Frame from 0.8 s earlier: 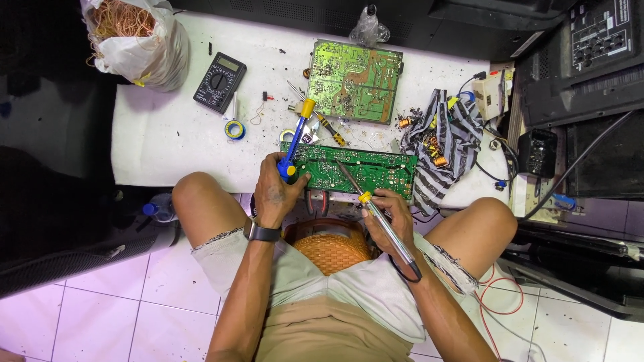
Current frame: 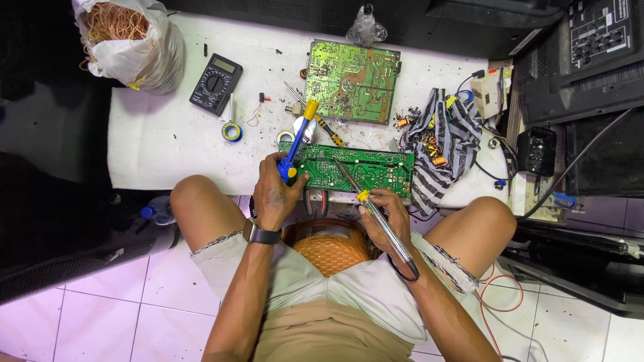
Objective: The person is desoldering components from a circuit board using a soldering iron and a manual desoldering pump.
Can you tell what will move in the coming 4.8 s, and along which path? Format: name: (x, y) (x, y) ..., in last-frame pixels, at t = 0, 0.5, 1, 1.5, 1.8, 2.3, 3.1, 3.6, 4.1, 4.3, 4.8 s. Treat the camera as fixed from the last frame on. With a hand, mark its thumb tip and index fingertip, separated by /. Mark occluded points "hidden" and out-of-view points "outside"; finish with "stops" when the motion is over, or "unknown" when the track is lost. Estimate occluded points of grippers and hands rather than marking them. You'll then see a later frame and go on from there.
blue and yellow desoldering pump: (288, 165) (288, 165) (287, 167) (288, 169) (288, 169) (288, 170) (290, 169) (292, 170) (289, 164) (286, 149) (286, 144)
soldering iron with yellow collar: (378, 217) (377, 213) (376, 212) (378, 215) (378, 214) (379, 216) (378, 211) (387, 201) (383, 205) stops
left hand: (307, 177)/(283, 156) (307, 177)/(283, 155) (308, 176)/(277, 151) (307, 178)/(274, 147) (307, 178)/(274, 147) (307, 179)/(274, 147) (309, 179)/(276, 147) (311, 179)/(277, 147) (309, 172)/(277, 145) (303, 162)/(282, 139) (298, 157)/(281, 143)
right hand: (363, 210)/(373, 201) (362, 206)/(373, 197) (362, 203)/(373, 195) (362, 208)/(373, 197) (362, 208)/(373, 197) (363, 209)/(373, 198) (364, 201)/(374, 195) (373, 195)/(382, 185) (369, 199)/(378, 189) stops

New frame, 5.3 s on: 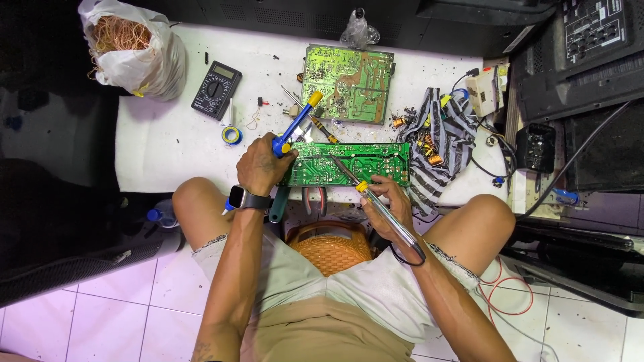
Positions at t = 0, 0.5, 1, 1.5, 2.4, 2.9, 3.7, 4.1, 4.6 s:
blue and yellow desoldering pump: (280, 146) (280, 145) (281, 144) (282, 144) (272, 149) (208, 126) (210, 129) (262, 125) (316, 93)
left hand: (294, 158)/(278, 143) (296, 156)/(279, 143) (293, 156)/(278, 142) (294, 154)/(277, 142) (288, 157)/(272, 139) (223, 123)/(231, 128) (228, 123)/(233, 128) (291, 139)/(266, 124) (324, 97)/(326, 78)

